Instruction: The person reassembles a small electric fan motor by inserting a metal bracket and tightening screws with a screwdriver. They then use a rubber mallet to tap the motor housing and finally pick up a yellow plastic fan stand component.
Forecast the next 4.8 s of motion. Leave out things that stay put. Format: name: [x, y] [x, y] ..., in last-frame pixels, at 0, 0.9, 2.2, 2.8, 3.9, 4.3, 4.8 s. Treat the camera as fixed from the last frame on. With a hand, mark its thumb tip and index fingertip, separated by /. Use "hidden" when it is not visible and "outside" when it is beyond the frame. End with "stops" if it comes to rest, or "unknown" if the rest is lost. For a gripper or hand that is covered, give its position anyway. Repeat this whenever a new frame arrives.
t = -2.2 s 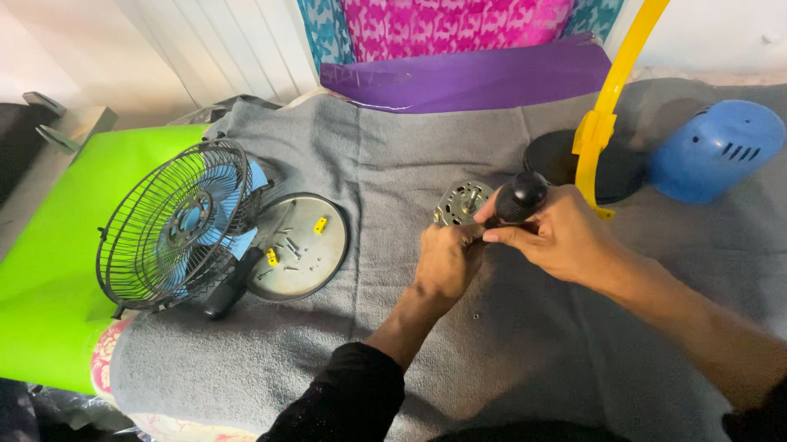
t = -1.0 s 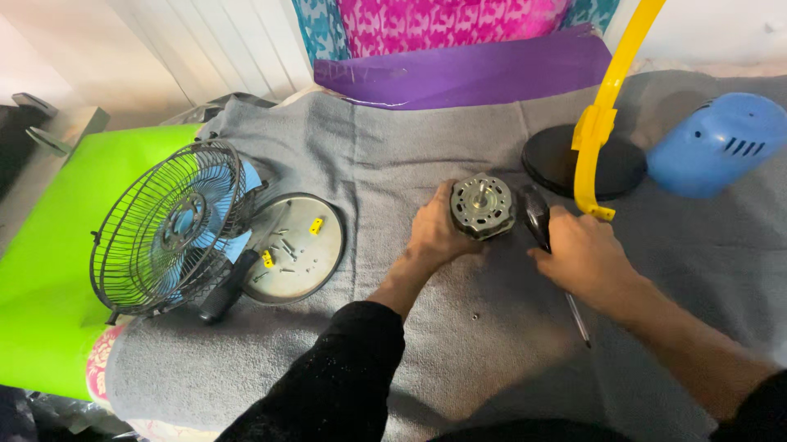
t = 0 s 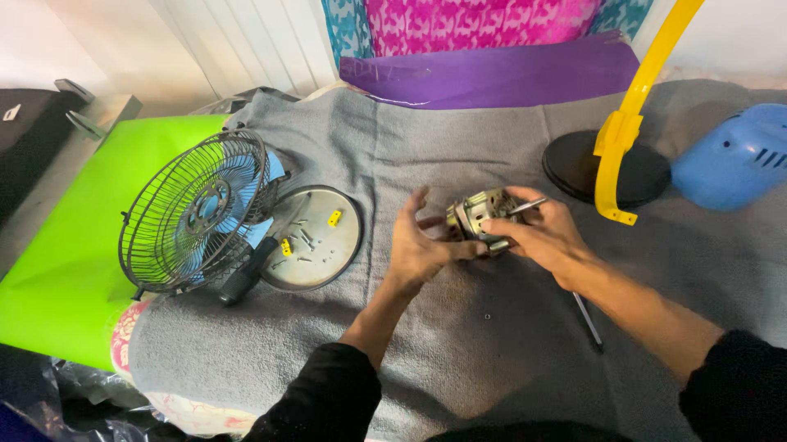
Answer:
round metal parts tray: [307, 237] [307, 237] [306, 235] [330, 232] [348, 234] stops
left hand: [484, 247]/[429, 192] [489, 244]/[454, 191] [372, 244]/[350, 221] [382, 262]/[386, 234] [355, 234]/[346, 222] [382, 198]/[381, 191] [460, 212]/[434, 247]
right hand: [490, 227]/[507, 196] [512, 200]/[497, 209] [498, 254]/[495, 254] [497, 254]/[493, 255] [595, 180]/[609, 166] [495, 265]/[492, 183] [482, 263]/[482, 191]

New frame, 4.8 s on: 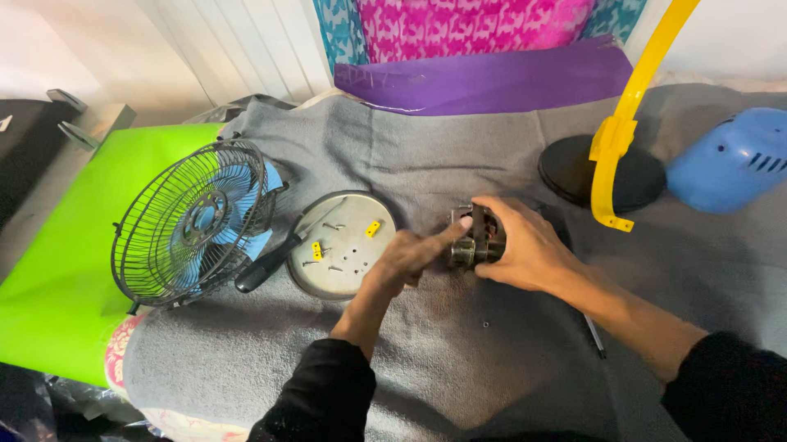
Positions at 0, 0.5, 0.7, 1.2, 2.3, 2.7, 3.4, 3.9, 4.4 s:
metal fan motor: [477, 237] [477, 212] [466, 194] [420, 152] [418, 159] stops
yellow fan stand with round black base: [612, 144] [612, 144] [612, 144] [616, 133] [498, 168] [460, 206] [461, 215] stops
left hand: [456, 220]/[431, 255] [460, 207]/[441, 242] [446, 183]/[451, 220] [409, 144]/[421, 178] [451, 218]/[456, 201] [449, 240]/[447, 222] [448, 212]/[444, 204] [477, 224]/[483, 219] [408, 241]/[408, 235]
right hand: [479, 271]/[477, 199] [478, 242]/[474, 178] [472, 228]/[479, 158] [575, 192]/[611, 155] [521, 252]/[514, 233] [492, 285]/[491, 268] [484, 277]/[495, 248] [491, 246]/[486, 234] [504, 240]/[500, 234]

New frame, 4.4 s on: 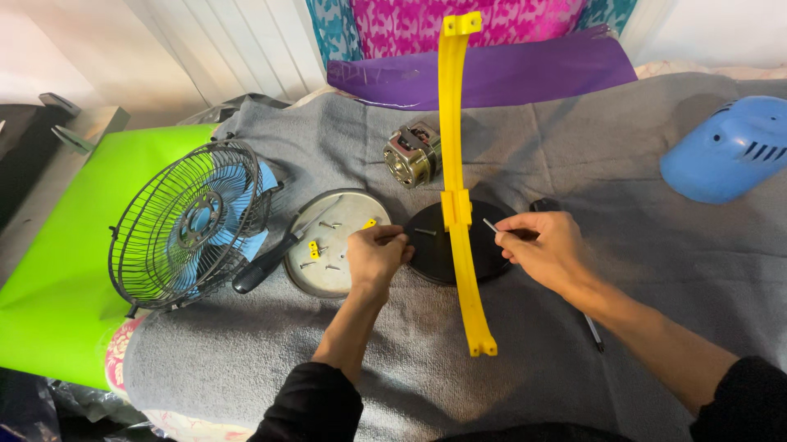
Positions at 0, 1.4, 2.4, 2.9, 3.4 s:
round metal parts tray: [338, 243] [338, 243] [330, 244] [318, 239] [308, 240]
yellow fan stand with round black base: [456, 210] [456, 210] [478, 192] [521, 151] [559, 145]
long silver bolt: [492, 227] [497, 230] [484, 218] [528, 188] [556, 173]
left hand: [404, 235]/[404, 230] [355, 254]/[360, 240] [386, 256]/[383, 240] [371, 256]/[369, 237] [359, 254]/[356, 234]
right hand: [499, 233]/[495, 227] [507, 241]/[501, 231] [487, 223]/[479, 226] [536, 192]/[527, 192] [561, 177]/[554, 177]

